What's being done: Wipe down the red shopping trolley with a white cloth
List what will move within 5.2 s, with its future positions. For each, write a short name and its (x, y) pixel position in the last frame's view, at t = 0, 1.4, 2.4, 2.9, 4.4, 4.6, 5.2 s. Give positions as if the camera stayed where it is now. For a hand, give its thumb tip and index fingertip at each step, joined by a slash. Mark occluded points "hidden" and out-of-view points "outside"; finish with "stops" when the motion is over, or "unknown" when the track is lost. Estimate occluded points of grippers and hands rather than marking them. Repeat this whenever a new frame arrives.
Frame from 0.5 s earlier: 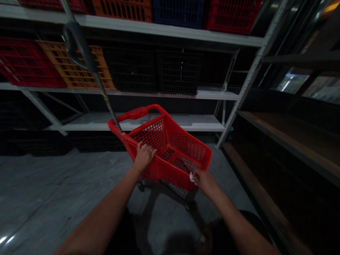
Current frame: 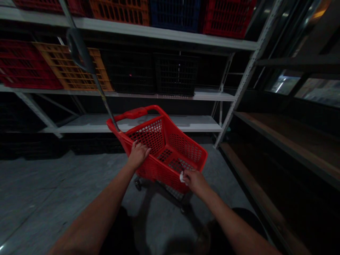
red shopping trolley: (161, 152) (158, 150) (156, 149) (152, 149) (156, 153) (155, 152) (154, 154)
white cloth: (182, 177) (186, 174) (191, 166) (185, 167) (178, 157) (177, 155) (177, 153)
left hand: (151, 150)/(149, 151) (169, 168)/(168, 174) (159, 172)/(157, 178) (158, 172)/(154, 177) (167, 184)/(161, 187) (164, 184)/(159, 187) (158, 189)/(153, 193)
right hand: (185, 178)/(183, 179) (185, 179)/(181, 179) (191, 171)/(187, 171) (184, 173)/(181, 176) (178, 156)/(180, 159) (176, 155)/(178, 157) (176, 154)/(177, 155)

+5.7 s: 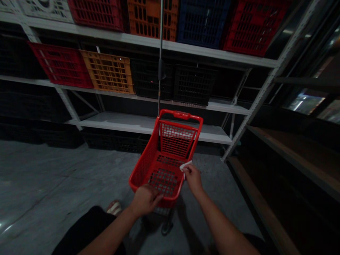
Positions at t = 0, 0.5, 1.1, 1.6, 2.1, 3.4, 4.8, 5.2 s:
red shopping trolley: (166, 159) (164, 160) (161, 159) (162, 159) (167, 159) (174, 158) (174, 157) (170, 158)
white cloth: (185, 166) (179, 173) (178, 165) (176, 166) (184, 160) (204, 150) (204, 149) (200, 152)
left hand: (162, 195)/(156, 200) (157, 194)/(150, 198) (175, 184)/(170, 181) (167, 185)/(164, 186) (161, 187)/(159, 186) (154, 173)/(149, 180) (162, 163)/(156, 165) (156, 163)/(152, 166)
right hand: (184, 169)/(183, 170) (178, 177)/(176, 176) (176, 170)/(174, 169) (173, 171)/(171, 171) (180, 163)/(178, 162) (203, 154)/(201, 150) (205, 154)/(201, 150) (198, 159)/(194, 154)

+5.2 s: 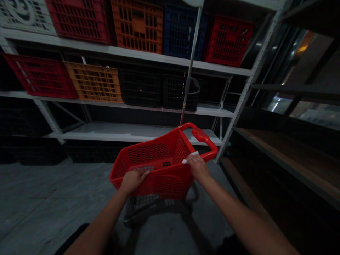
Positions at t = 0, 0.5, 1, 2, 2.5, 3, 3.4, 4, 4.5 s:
white cloth: (191, 157) (188, 164) (202, 155) (209, 153) (194, 159) (196, 161) (205, 159) (198, 149) (197, 157)
left hand: (148, 172)/(144, 175) (142, 173)/(138, 177) (141, 173)/(137, 177) (139, 169)/(136, 174) (185, 159)/(180, 163) (184, 161)/(177, 164) (180, 162)/(174, 166) (177, 169)/(169, 168) (173, 170)/(166, 169)
right hand: (189, 163)/(185, 159) (195, 168)/(190, 167) (201, 162)/(201, 160) (210, 158)/(207, 157) (193, 165)/(189, 163) (195, 166)/(192, 165) (203, 164)/(200, 162) (201, 153)/(198, 155) (199, 156)/(197, 158)

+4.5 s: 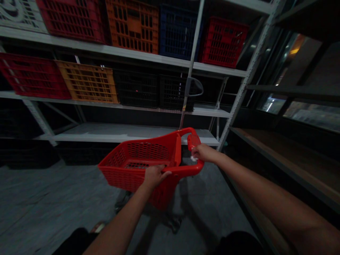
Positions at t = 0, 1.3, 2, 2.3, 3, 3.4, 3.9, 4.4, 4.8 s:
white cloth: (193, 157) (196, 170) (186, 167) (192, 154) (184, 155) (182, 147) (168, 164) stops
left hand: (170, 171)/(163, 170) (155, 169)/(152, 175) (186, 174)/(175, 175) (184, 177)/(172, 177) (181, 180)/(171, 179) (179, 184)/(169, 183) (175, 187)/(167, 184) (170, 188)/(162, 186) (171, 187)/(162, 186)
right hand: (196, 156)/(194, 159) (196, 173)/(195, 170) (188, 175)/(185, 174) (193, 158)/(191, 157) (186, 158)/(184, 159) (183, 148)/(181, 149) (170, 162)/(169, 165) (188, 148)/(187, 151) (169, 161)/(168, 163)

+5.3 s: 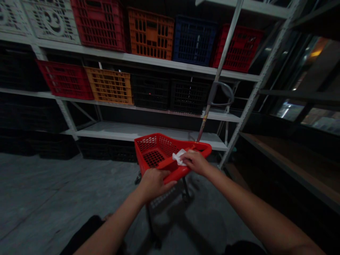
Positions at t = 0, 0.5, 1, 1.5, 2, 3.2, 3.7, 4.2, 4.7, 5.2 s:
red shopping trolley: (167, 159) (169, 160) (169, 159) (167, 159) (171, 159) (169, 161) (167, 163) (166, 166) (168, 167) (170, 167)
white cloth: (180, 157) (190, 151) (191, 147) (188, 149) (200, 154) (207, 164) (202, 158) (187, 166) (198, 169) (198, 170)
left hand: (176, 181)/(170, 180) (168, 177)/(165, 171) (162, 173)/(160, 167) (177, 162)/(162, 158) (177, 165)/(161, 165) (169, 169)/(155, 167) (164, 173)/(150, 169) (162, 174)/(148, 169) (154, 171)/(147, 162) (151, 168)/(148, 157)
right hand: (184, 162)/(180, 162) (193, 154)/(189, 154) (193, 147)/(191, 149) (191, 150)/(188, 151) (200, 158)/(196, 158) (207, 164)/(207, 162) (204, 158)/(201, 159) (186, 165)/(185, 169) (199, 169)/(200, 174) (203, 173)/(199, 173)

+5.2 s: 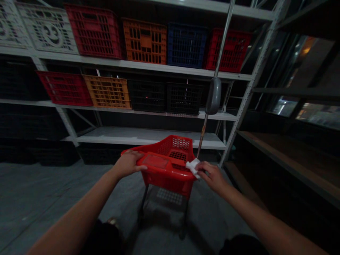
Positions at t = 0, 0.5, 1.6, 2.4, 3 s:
red shopping trolley: (167, 166) (168, 162) (168, 166) (174, 169) (177, 170)
white cloth: (193, 167) (191, 166) (180, 170) (175, 170) (178, 169)
left hand: (149, 168)/(146, 158) (165, 167)/(165, 158) (166, 183)/(159, 183) (154, 179)/(149, 177) (157, 166)/(148, 168)
right hand: (198, 171)/(195, 170) (192, 173)/(191, 170) (185, 175)/(178, 171) (178, 174)/(172, 169) (180, 173)/(174, 169)

